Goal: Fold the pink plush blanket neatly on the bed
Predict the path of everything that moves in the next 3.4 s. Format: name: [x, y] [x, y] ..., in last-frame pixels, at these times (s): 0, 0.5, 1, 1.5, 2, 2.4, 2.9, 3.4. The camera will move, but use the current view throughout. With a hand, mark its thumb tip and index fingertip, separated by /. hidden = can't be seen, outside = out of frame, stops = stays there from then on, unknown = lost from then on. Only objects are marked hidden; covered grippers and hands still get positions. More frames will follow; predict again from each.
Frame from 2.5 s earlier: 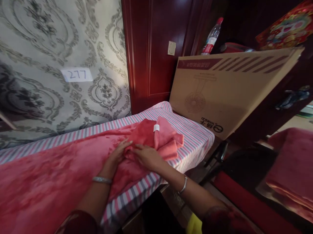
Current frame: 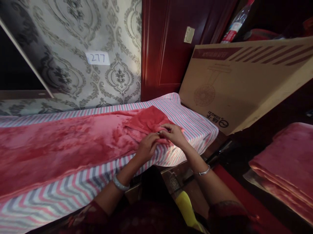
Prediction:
left hand: [159, 141]/[162, 141] [159, 138]/[161, 136] [162, 141]/[166, 139] [160, 137]/[163, 136] [162, 139]/[164, 135] [137, 128]/[140, 125] [124, 119]/[125, 118] [123, 123]/[125, 119]
right hand: [161, 131]/[158, 128] [165, 133]/[161, 126] [166, 131]/[163, 126] [166, 136]/[161, 128] [172, 136]/[167, 126] [178, 141]/[173, 132] [178, 148]/[171, 139] [174, 151]/[168, 148]

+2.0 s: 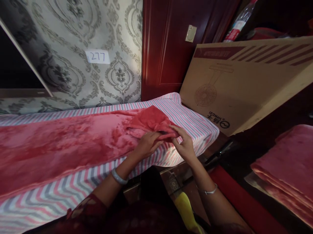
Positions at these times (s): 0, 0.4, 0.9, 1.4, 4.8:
pink plush blanket: [90, 139] [89, 139] [90, 138] [89, 138] [123, 131]
left hand: [162, 140]/[164, 135] [137, 128]/[140, 125] [123, 119]/[125, 118] [122, 122]/[125, 119] [134, 147]/[135, 150]
right hand: [172, 137]/[167, 127] [178, 142]/[173, 133] [178, 149]/[171, 139] [174, 152]/[168, 149] unknown

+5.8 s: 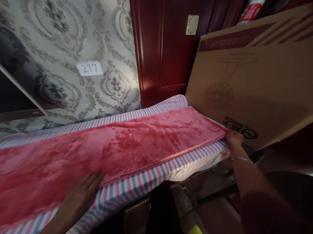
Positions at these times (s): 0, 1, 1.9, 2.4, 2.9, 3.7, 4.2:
pink plush blanket: [108, 151] [127, 145] [133, 143] [135, 142] [133, 141] [122, 137] [123, 137]
left hand: [94, 186]/[103, 177] [120, 121]/[120, 121] [117, 123]/[114, 127] [117, 122]/[113, 128] [116, 122]/[115, 127] [163, 164]/[170, 151] [183, 145]/[184, 148]
right hand: [226, 133]/[224, 133] [197, 110]/[193, 105] [189, 108]/[186, 105] [185, 111]/[185, 109] [196, 119]/[196, 115] [213, 127]/[212, 124] [213, 127]/[213, 124]

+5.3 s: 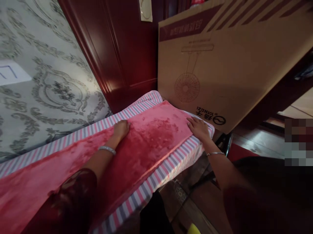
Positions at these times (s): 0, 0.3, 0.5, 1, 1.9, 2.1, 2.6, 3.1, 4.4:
pink plush blanket: [105, 166] [115, 161] [119, 155] [123, 151] [143, 147] [147, 148] [138, 147] [110, 154] [72, 206]
left hand: [129, 124]/[127, 124] [132, 119]/[129, 121] [133, 117]/[131, 119] [141, 114]/[138, 116] [161, 103]/[159, 105] [159, 102]/[158, 104] [161, 105]/[160, 100] [159, 129]/[159, 120] outside

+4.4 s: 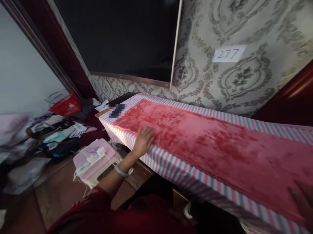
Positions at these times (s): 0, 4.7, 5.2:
pink plush blanket: [210, 143] [248, 152] [252, 158]
left hand: [152, 138]/[155, 132] [182, 120]/[185, 118] [192, 135]/[194, 132]

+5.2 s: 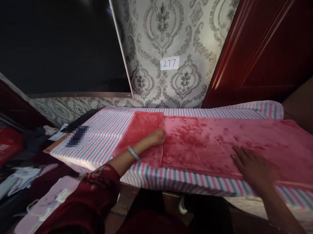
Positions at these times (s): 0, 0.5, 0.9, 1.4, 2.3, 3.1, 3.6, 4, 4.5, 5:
pink plush blanket: [208, 145] [204, 144] [207, 146] [200, 141] [201, 144] [195, 142] stops
left hand: [163, 140]/[164, 136] [151, 155]/[153, 149] [161, 170]/[160, 156] [152, 163]/[156, 159] [157, 164]/[159, 156] [139, 120]/[141, 117] [147, 120]/[145, 116] stops

